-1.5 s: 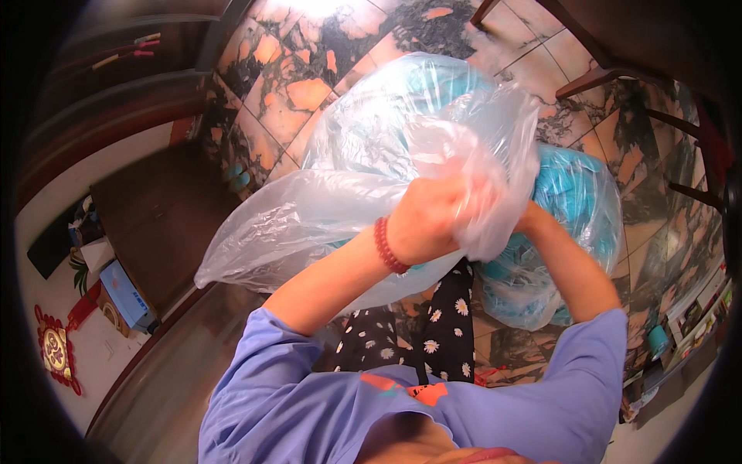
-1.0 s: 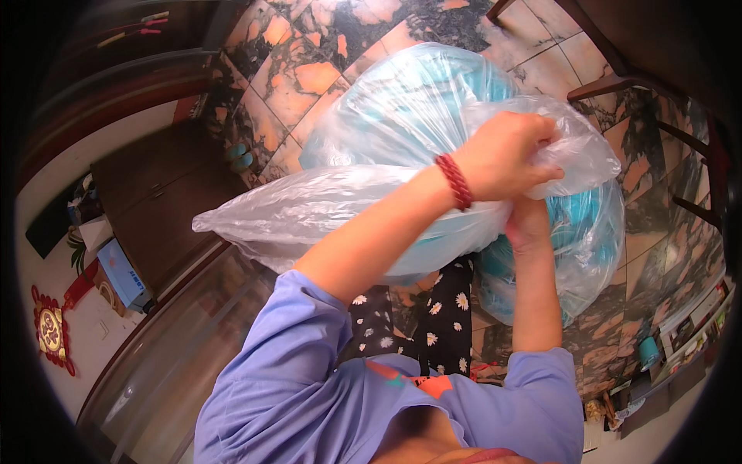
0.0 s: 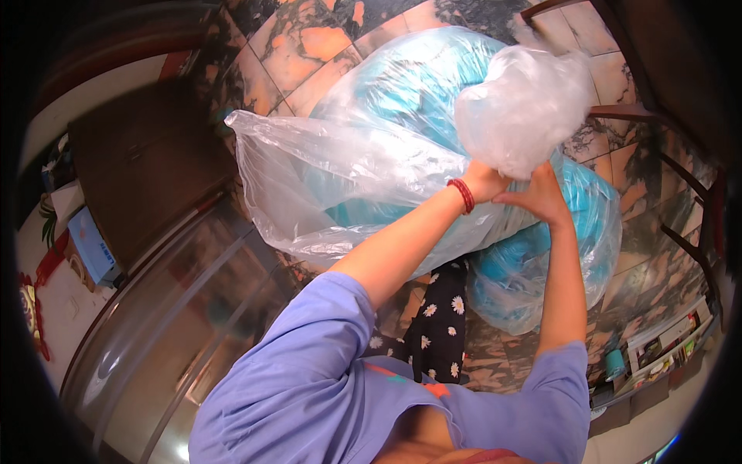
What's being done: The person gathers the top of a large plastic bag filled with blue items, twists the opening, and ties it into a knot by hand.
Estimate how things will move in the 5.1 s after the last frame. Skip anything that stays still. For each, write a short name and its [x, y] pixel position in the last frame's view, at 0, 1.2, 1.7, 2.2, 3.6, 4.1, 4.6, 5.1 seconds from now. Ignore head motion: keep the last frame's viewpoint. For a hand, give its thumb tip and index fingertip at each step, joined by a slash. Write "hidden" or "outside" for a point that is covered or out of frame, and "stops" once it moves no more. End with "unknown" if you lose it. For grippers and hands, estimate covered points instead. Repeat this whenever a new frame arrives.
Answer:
large clear plastic bag of blue items: [417, 133] [408, 144] [409, 151] [399, 148] [395, 141] [389, 145] [383, 145] [393, 147]
left hand: [516, 166]/[523, 160] [452, 168]/[456, 153] [385, 298]/[376, 267] [439, 205]/[433, 173] [414, 182]/[379, 155] [425, 178]/[438, 166] [367, 152]/[367, 162] [369, 141]/[380, 142]
right hand: [502, 181]/[522, 141] [444, 195]/[448, 164] [475, 183]/[481, 163] [474, 183]/[481, 164] [445, 204]/[447, 184] [448, 195]/[449, 178] [413, 190]/[406, 179] [406, 213]/[398, 202]

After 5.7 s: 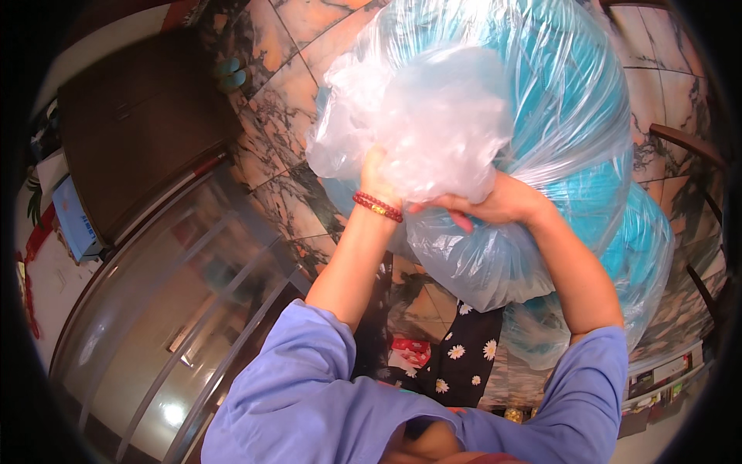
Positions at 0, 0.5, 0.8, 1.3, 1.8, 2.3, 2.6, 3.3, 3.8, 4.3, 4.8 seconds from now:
large clear plastic bag of blue items: [487, 128] [491, 112] [499, 116] [504, 115] [500, 128] [502, 129] [498, 121] [487, 119] [500, 128] [503, 128] [507, 132]
left hand: [386, 127]/[411, 124] [400, 158]/[435, 142] [482, 183]/[481, 176] [485, 164]/[507, 157] [471, 166]/[473, 146] [475, 181]/[480, 173] [483, 179]/[475, 162] [478, 217]/[496, 210] [486, 226]/[504, 218] [494, 229]/[506, 197] [472, 238]/[497, 237]
right hand: [439, 204]/[427, 206] [476, 123]/[479, 155] [500, 130]/[483, 150] [509, 167]/[497, 166] [496, 190]/[504, 167] [496, 188]/[485, 158] [512, 198]/[506, 160] [521, 221]/[517, 172] [523, 215]/[551, 176] [536, 232]/[538, 207] [524, 229]/[549, 183]

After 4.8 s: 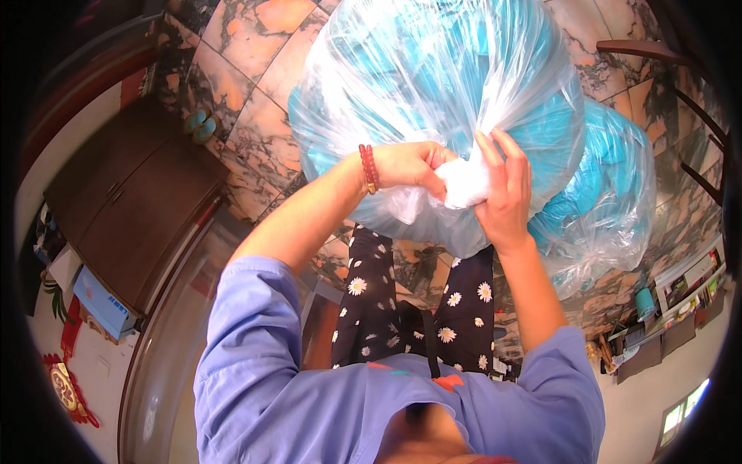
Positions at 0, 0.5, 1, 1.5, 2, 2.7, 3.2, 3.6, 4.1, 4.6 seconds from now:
large clear plastic bag of blue items: [438, 107] [437, 104] [429, 109] [426, 106] [416, 107] [396, 118] [401, 125] [414, 123] [415, 92] [426, 102]
left hand: [440, 198]/[461, 191] [460, 190]/[464, 157] [449, 200]/[466, 195] [459, 162]/[470, 177] [433, 121]/[456, 161] [430, 134]/[432, 121] [386, 163]/[395, 154] [366, 125]/[372, 120] [315, 50]/[314, 50] [342, 68]/[351, 65]
right hand: [481, 178]/[481, 135] [494, 166]/[489, 142] [476, 166]/[479, 123] [474, 157]/[465, 114] [457, 178]/[430, 155] [421, 153]/[427, 99] [461, 184]/[453, 158] [462, 203]/[452, 192] [411, 212]/[401, 189] [461, 213]/[481, 217]

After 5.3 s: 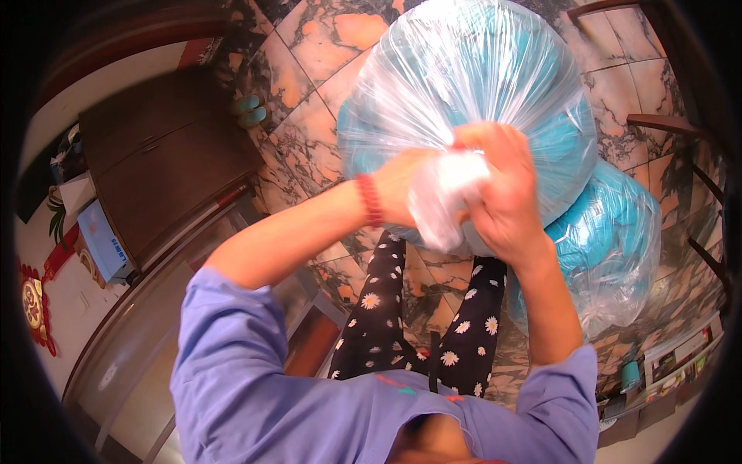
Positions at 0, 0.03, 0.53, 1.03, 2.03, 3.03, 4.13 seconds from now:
large clear plastic bag of blue items: [468, 114] [461, 111] [448, 129] [457, 128] [471, 115] [491, 138] [393, 254]
left hand: [451, 203]/[474, 159] [453, 204]/[473, 165] [459, 132]/[477, 147] [438, 160]/[446, 167] [480, 145]/[492, 140] [460, 116]/[454, 114] [356, 369]/[358, 364]
right hand: [466, 188]/[469, 170] [454, 180]/[454, 160] [450, 175]/[456, 156] [472, 166]/[468, 151] [494, 143]/[499, 139] [458, 196]/[463, 188] [552, 355]/[559, 350]

